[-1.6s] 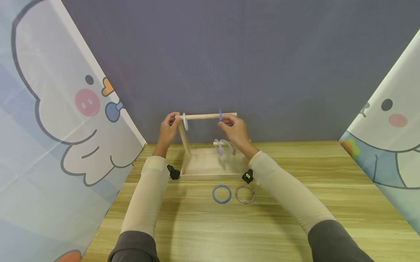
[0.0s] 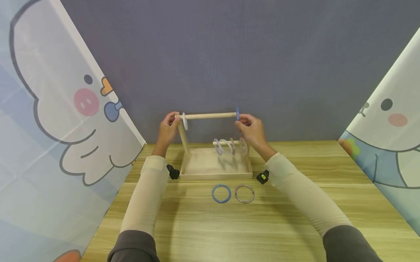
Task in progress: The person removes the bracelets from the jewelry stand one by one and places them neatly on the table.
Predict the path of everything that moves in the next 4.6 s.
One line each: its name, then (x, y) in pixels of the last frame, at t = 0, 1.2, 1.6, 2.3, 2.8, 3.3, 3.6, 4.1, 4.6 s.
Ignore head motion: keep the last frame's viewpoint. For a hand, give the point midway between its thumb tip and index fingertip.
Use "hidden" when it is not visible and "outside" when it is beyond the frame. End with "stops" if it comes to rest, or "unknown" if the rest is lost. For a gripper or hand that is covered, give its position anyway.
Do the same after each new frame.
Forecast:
blue bracelet: (238, 114) (251, 131) (256, 141) (261, 158) (263, 169) (263, 179) (264, 182) (265, 187) (266, 190)
right hand: (237, 119) (252, 137) (258, 148) (263, 166) (264, 178) (264, 188) (265, 192) (266, 197) (268, 204)

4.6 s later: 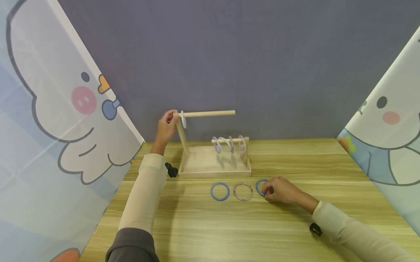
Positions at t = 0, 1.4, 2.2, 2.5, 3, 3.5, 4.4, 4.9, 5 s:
right hand: (267, 201) (268, 201) (262, 190) (260, 185) (252, 178) (243, 167) (221, 152) (207, 143) (204, 142)

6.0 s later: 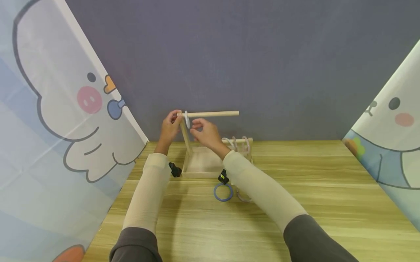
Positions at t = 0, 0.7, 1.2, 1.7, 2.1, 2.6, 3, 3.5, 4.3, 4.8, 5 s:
white bracelet: (187, 120) (187, 119) (186, 119) (186, 118) (186, 118) (186, 117) (187, 118) (186, 115) (193, 115) (199, 114) (202, 114)
right hand: (189, 125) (185, 122) (184, 122) (183, 122) (181, 122) (183, 121) (185, 120) (184, 117) (191, 118) (197, 118) (200, 118)

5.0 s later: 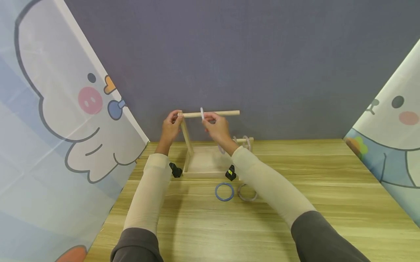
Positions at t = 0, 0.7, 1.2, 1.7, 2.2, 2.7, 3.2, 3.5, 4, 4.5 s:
white bracelet: (202, 114) (212, 113) (220, 112) (228, 112) (237, 111) (245, 113) (253, 118) (258, 124) (264, 135) (270, 146)
right hand: (201, 118) (211, 116) (219, 116) (228, 116) (237, 115) (245, 117) (255, 123) (260, 129) (267, 141) (272, 151)

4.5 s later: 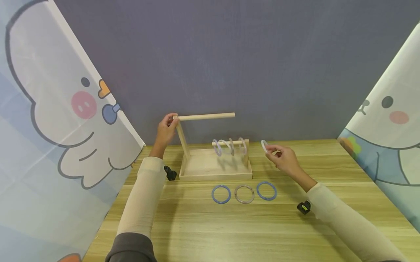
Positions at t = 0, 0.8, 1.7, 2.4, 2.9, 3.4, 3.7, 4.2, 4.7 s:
white bracelet: (265, 147) (274, 167) (282, 184) (285, 187) stops
left hand: (175, 115) (175, 115) (175, 115) (175, 116) (178, 126) (180, 133) stops
right hand: (268, 153) (278, 174) (286, 191) (287, 198) (288, 200) (289, 201) (289, 201) (287, 196) (276, 182)

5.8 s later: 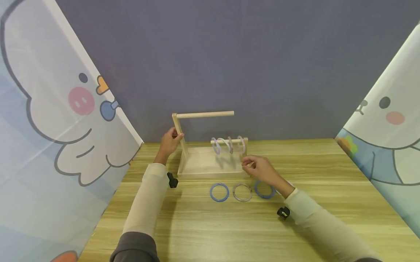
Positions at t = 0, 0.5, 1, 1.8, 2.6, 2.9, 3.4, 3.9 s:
right hand: (243, 167) (231, 162) (222, 156) (214, 150) (212, 150) (213, 150) (213, 148) (210, 148)

